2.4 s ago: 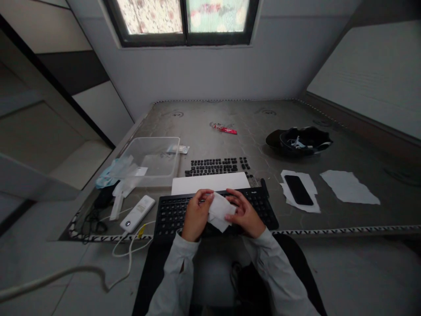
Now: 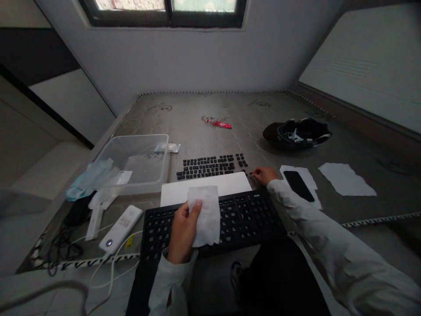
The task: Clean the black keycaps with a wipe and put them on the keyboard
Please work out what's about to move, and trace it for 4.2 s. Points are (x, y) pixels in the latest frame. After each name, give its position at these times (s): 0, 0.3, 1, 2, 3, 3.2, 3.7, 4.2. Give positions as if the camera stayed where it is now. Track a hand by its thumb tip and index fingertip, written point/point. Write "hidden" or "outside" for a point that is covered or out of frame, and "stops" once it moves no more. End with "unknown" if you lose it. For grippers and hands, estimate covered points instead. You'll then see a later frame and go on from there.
white wipe: (205, 214) (206, 212) (210, 214) (215, 214) (218, 218) stops
black keycap: (251, 174) (245, 175) (213, 204) (211, 204) hidden hidden hidden hidden
left hand: (201, 203)/(202, 199) (202, 204)/(204, 200) (212, 210)/(212, 201) (213, 208)/(212, 199) (211, 211)/(214, 208) (212, 212)/(214, 210) (211, 214)/(217, 212) (211, 211)/(214, 205)
right hand: (253, 175)/(254, 174) (246, 176)/(247, 175) (216, 211)/(213, 208) (227, 196)/(219, 204) (219, 206)/(213, 201) (218, 207)/(216, 200) (218, 213)/(210, 201) (218, 206)/(215, 199)

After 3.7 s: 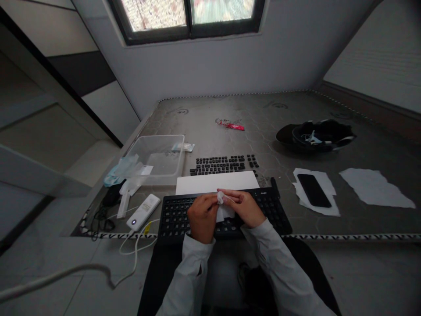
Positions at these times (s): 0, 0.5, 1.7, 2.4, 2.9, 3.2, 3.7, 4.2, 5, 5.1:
left hand: (218, 201)/(223, 199) (218, 198)/(221, 193) (223, 197)/(221, 191) (217, 195)/(217, 190) (226, 198)/(225, 193) (223, 197)/(221, 191) (222, 195)/(221, 190) (225, 198)/(222, 191) (219, 195)/(219, 193) (219, 195)/(220, 192)

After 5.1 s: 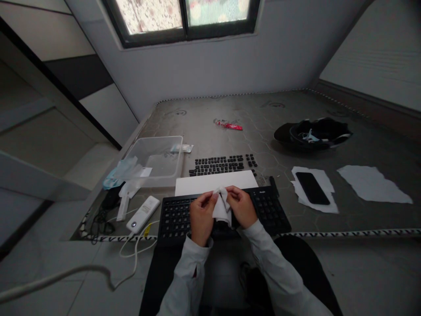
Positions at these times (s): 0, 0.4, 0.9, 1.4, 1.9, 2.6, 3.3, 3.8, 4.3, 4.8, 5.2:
white wipe: (222, 205) (220, 203) (224, 207) (246, 206) (272, 228) (271, 242) (270, 246) (269, 245) (269, 249) (265, 228) (242, 218)
black keycap: hidden (223, 191) (222, 195) (220, 193) (236, 198) (258, 219) (247, 213) (257, 223) (256, 225) hidden hidden
left hand: (217, 196)/(218, 193) (212, 194)/(212, 190) (222, 201)/(221, 194) (220, 198)/(220, 193) (233, 202)/(236, 197) (253, 219)/(260, 220) (243, 214)/(248, 213) (253, 225)/(255, 220) (252, 228)/(255, 223) (253, 220)/(255, 212) (231, 206)/(232, 200)
right hand: (223, 194)/(221, 194) (225, 193)/(224, 191) (225, 195)/(225, 195) (243, 191)/(243, 187) (253, 207)/(248, 203) (261, 221)/(260, 218) (259, 223)/(261, 224) (261, 223)/(271, 228) (261, 223)/(273, 233) (269, 232)/(278, 207) (263, 208)/(260, 197)

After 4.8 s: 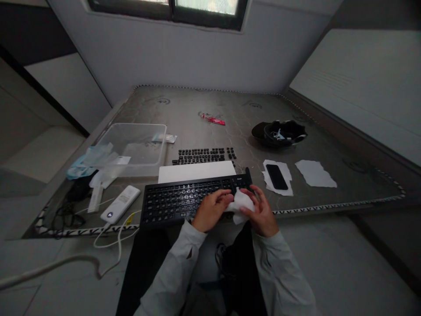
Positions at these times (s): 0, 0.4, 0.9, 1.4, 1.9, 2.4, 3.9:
white wipe: (241, 205) (223, 199) (192, 192) (195, 191) (191, 189) (193, 178) (206, 191)
black keycap: hidden hidden hidden (235, 165) (217, 164) (197, 175) hidden
left hand: (232, 198)/(234, 193) (214, 188)/(215, 184) (186, 178)/(187, 172) (190, 179)/(189, 174) (183, 174)/(182, 167) (191, 176)/(182, 166) (197, 177)/(201, 174)
right hand: (244, 207)/(252, 189) (240, 189)/(238, 181) (239, 165)/(239, 164) (234, 167)/(235, 167) (218, 165)/(218, 163) (198, 177)/(200, 176) (212, 171)/(205, 180)

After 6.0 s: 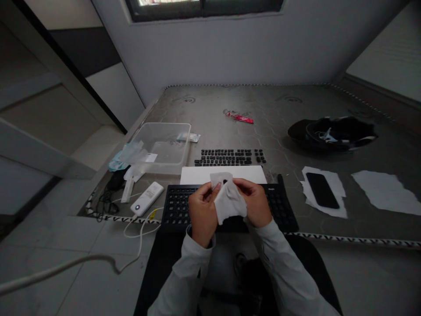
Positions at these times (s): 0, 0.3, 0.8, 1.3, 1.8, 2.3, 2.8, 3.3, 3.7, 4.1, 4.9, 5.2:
white wipe: (228, 198) (226, 197) (243, 188) (235, 195) (232, 193) (232, 198) (231, 200) (227, 195) (254, 197) (277, 221) (276, 232) (274, 229)
black keycap: (225, 182) hidden hidden hidden (230, 179) (227, 181) (224, 184) (223, 185) (224, 183) (249, 202) (259, 219) (252, 209)
left hand: (223, 186)/(224, 182) (228, 192)/(225, 184) (227, 192)/(230, 187) (224, 191)/(226, 185) (215, 184)/(212, 175) (225, 188)/(227, 187) (225, 188)/(223, 183) (223, 188)/(220, 186) (223, 188)/(222, 182) (247, 205)/(249, 202) (255, 218)/(260, 217) (248, 212)/(253, 211)
right hand: (230, 186)/(226, 182) (229, 189)/(224, 182) (232, 191)/(228, 184) (230, 192)/(225, 183) (235, 183)/(232, 178) (232, 185)/(227, 178) (231, 184)/(226, 178) (232, 185)/(232, 184) (254, 183)/(251, 188) (265, 208)/(261, 201) (265, 222)/(263, 220) (263, 220)/(261, 220)

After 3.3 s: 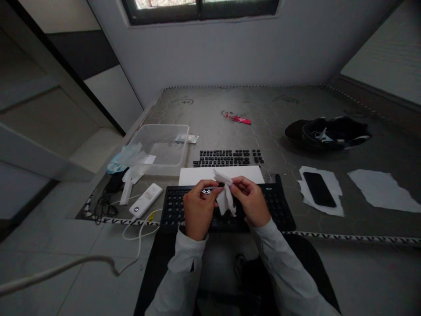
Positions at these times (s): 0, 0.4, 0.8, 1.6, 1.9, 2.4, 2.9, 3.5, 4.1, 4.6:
white wipe: (225, 195) (252, 196) (275, 220) (274, 231) (272, 229) (271, 228) (271, 227) (271, 227) (268, 227) (267, 227)
black keycap: (221, 185) (222, 183) (246, 202) (257, 219) (250, 209) (250, 210) (250, 210) (257, 219) stops
left hand: (221, 188)/(218, 186) (221, 188)/(220, 182) (245, 205)/(247, 202) (253, 218)/(258, 217) (246, 212)/(252, 210) (247, 212)/(251, 210) (248, 212)/(251, 210) (255, 220)/(256, 218) (256, 221)/(259, 219) (251, 216)/(255, 216)
right hand: (230, 186)/(230, 184) (252, 183)/(248, 188) (263, 208)/(259, 201) (263, 221)/(261, 219) (261, 220)/(259, 219) (261, 219)/(259, 219) (262, 219)/(260, 219) (261, 221)/(260, 219) (260, 224)/(258, 219) (262, 224)/(258, 218)

